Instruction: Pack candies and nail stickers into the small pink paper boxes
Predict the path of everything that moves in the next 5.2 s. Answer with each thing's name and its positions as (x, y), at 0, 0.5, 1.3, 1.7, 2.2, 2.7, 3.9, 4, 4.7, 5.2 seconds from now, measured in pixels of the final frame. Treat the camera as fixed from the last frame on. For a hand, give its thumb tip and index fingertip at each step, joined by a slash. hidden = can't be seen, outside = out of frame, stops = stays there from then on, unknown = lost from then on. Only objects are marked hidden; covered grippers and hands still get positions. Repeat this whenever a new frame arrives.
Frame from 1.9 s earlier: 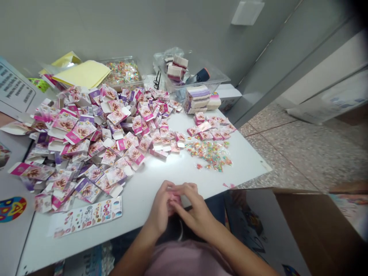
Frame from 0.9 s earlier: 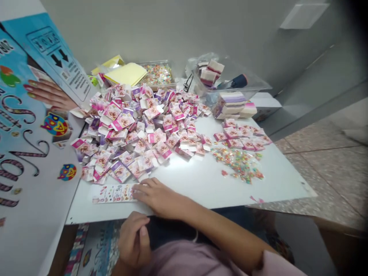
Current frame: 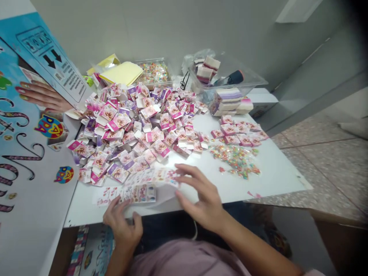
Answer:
small pink paper box: hidden hidden hidden hidden (174, 147) (182, 190) (197, 196) (198, 196) (207, 201) (210, 211)
nail sticker strip: (152, 177) (207, 188) (207, 193) (228, 179) (215, 168) (209, 196) (214, 186) (216, 185) (218, 194) hidden
left hand: (135, 210)/(129, 203) (207, 190)/(207, 190) (207, 179)/(210, 184) (207, 171)/(205, 169) (192, 160)/(192, 152) (191, 190)/(187, 187) (217, 194)/(216, 198) (216, 191)/(214, 199) (220, 197)/(217, 208) (224, 222)/(239, 208)
right hand: (179, 192)/(174, 181) (218, 194)/(208, 184) (211, 191)/(205, 185) (231, 184)/(220, 176) (215, 175)/(212, 170) (211, 205)/(206, 195) (217, 187)/(216, 169) (219, 187)/(218, 171) (228, 198)/(228, 192) (235, 216)/(226, 210)

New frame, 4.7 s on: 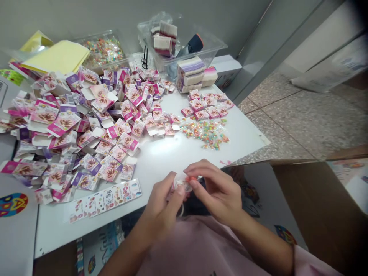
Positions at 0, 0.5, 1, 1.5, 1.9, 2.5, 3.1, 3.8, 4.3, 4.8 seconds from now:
small pink paper box: (180, 186) (180, 199) (176, 187) (177, 186) (174, 181) (172, 185) (172, 184) (186, 120) stops
nail sticker strip: (105, 201) (105, 201) (105, 201) (105, 201) (105, 201) (105, 201) (105, 201) (105, 201) (105, 201) (136, 192)
left hand: (183, 184)/(185, 194) (177, 217)/(197, 193) (164, 190)/(185, 190) (173, 190)/(185, 187) (168, 174)/(176, 180) (150, 168)/(173, 165) (159, 166)/(177, 171) (150, 196)/(161, 193) (139, 255)/(151, 236) unknown
right hand: (191, 183)/(187, 178) (196, 200)/(183, 200) (180, 199)/(173, 189) (178, 187)/(171, 195) (177, 191)/(170, 181) (174, 178)/(168, 177) (174, 187)/(168, 187) (180, 137)/(178, 131) (136, 205)/(127, 193) (143, 213)/(143, 205)

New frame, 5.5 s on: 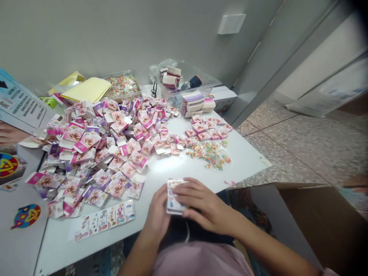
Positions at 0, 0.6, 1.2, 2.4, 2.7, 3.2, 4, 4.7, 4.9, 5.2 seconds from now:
small pink paper box: hidden hidden hidden (176, 137) (178, 142) (170, 191) (182, 197) (177, 194) (174, 196) (175, 204)
nail sticker strip: (177, 196) (176, 200) (176, 200) (209, 164) (206, 160) (187, 181) (187, 190) hidden hidden hidden
left hand: (174, 187)/(177, 185) (177, 188)/(181, 199) (178, 192)/(176, 181) (179, 141)/(184, 136) (184, 144)/(187, 138) (182, 186)/(178, 189) (193, 201)/(186, 187) (180, 181)/(183, 181) (176, 180)/(181, 186) (164, 180)/(179, 183)
right hand: (186, 210)/(175, 199) (182, 192)/(177, 195) (198, 204)/(183, 184) (211, 170)/(211, 164) (207, 165)/(208, 166) (198, 172)/(194, 174) (192, 186)/(186, 181) (190, 191)/(185, 185) (185, 194)/(178, 189) (182, 194)/(176, 196)

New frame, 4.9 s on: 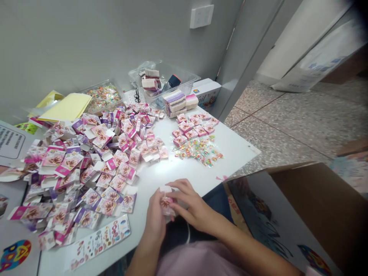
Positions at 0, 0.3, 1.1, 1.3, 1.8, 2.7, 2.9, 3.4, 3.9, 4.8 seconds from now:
small pink paper box: (167, 204) (170, 212) (183, 167) (180, 141) stops
nail sticker strip: (99, 242) (99, 242) (99, 242) (99, 242) (99, 242) (114, 239) (121, 232) (172, 196) (181, 201) (203, 180)
left hand: (164, 189)/(170, 194) (151, 192)/(171, 190) (154, 199)/(163, 194) (149, 213)/(160, 210) unknown
right hand: (173, 204)/(166, 199) (171, 203)/(166, 207) (184, 165)/(185, 162) (180, 164)/(181, 157) (118, 232)/(125, 211) (129, 223)/(125, 215) (144, 208)/(141, 202) (186, 181)/(185, 172) (191, 218)/(177, 212) (207, 187)/(196, 188)

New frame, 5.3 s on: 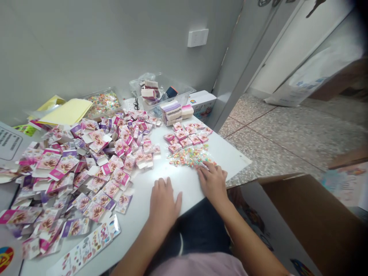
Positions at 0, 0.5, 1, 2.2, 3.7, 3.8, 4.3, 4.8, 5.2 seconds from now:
small pink paper box: (166, 189) (167, 200) (169, 213) (161, 216) (168, 216) (168, 217) (170, 214) (166, 210) (175, 149)
nail sticker strip: (203, 166) (201, 168) (173, 193) hidden hidden hidden hidden hidden hidden
small wrapped candy: hidden (194, 172) (176, 196) hidden hidden hidden hidden hidden hidden
left hand: (179, 191)/(170, 178) (159, 217)/(170, 191) (174, 220)/(174, 210) (156, 203)/(161, 210) (161, 202)/(165, 197) (161, 203)/(165, 198) (154, 197)/(163, 201) (147, 200)/(160, 196) (149, 217)/(152, 214)
right hand: (199, 171)/(198, 167) (198, 169)/(198, 166) (171, 195)/(171, 192) (161, 215)/(154, 210) (160, 210)/(157, 210) (161, 212)/(155, 210) (160, 215)/(159, 220) (157, 227)/(143, 226) (184, 148)/(184, 144)

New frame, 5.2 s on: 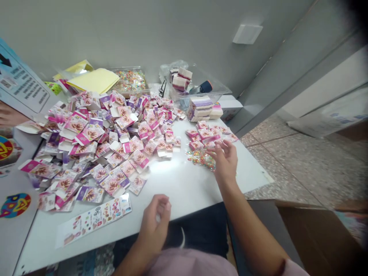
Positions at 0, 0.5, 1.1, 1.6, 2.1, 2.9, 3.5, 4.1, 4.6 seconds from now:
small pink paper box: hidden hidden hidden hidden hidden (186, 139) (185, 139) (175, 188) (187, 202)
nail sticker strip: (95, 219) (91, 219) (107, 226) (173, 209) (186, 200) (245, 181) (256, 169) (209, 176) (197, 193)
small wrapped candy: hidden hidden hidden hidden hidden hidden (242, 165) (220, 179) (192, 196)
left hand: (168, 204)/(169, 202) (116, 226)/(113, 217) (116, 227)/(117, 209) (145, 235)/(132, 201) (184, 188)/(183, 197) (197, 165)/(197, 164) (183, 143)/(185, 135) (172, 178)/(171, 185) (198, 214)/(182, 200)
right hand: (217, 146)/(216, 142) (121, 205)/(130, 201) (124, 224)/(131, 206) (188, 193)/(184, 179) (188, 210)/(185, 198) (237, 186)/(227, 179) (244, 169)/(238, 169) (203, 180)/(199, 172) (195, 194)/(190, 191)

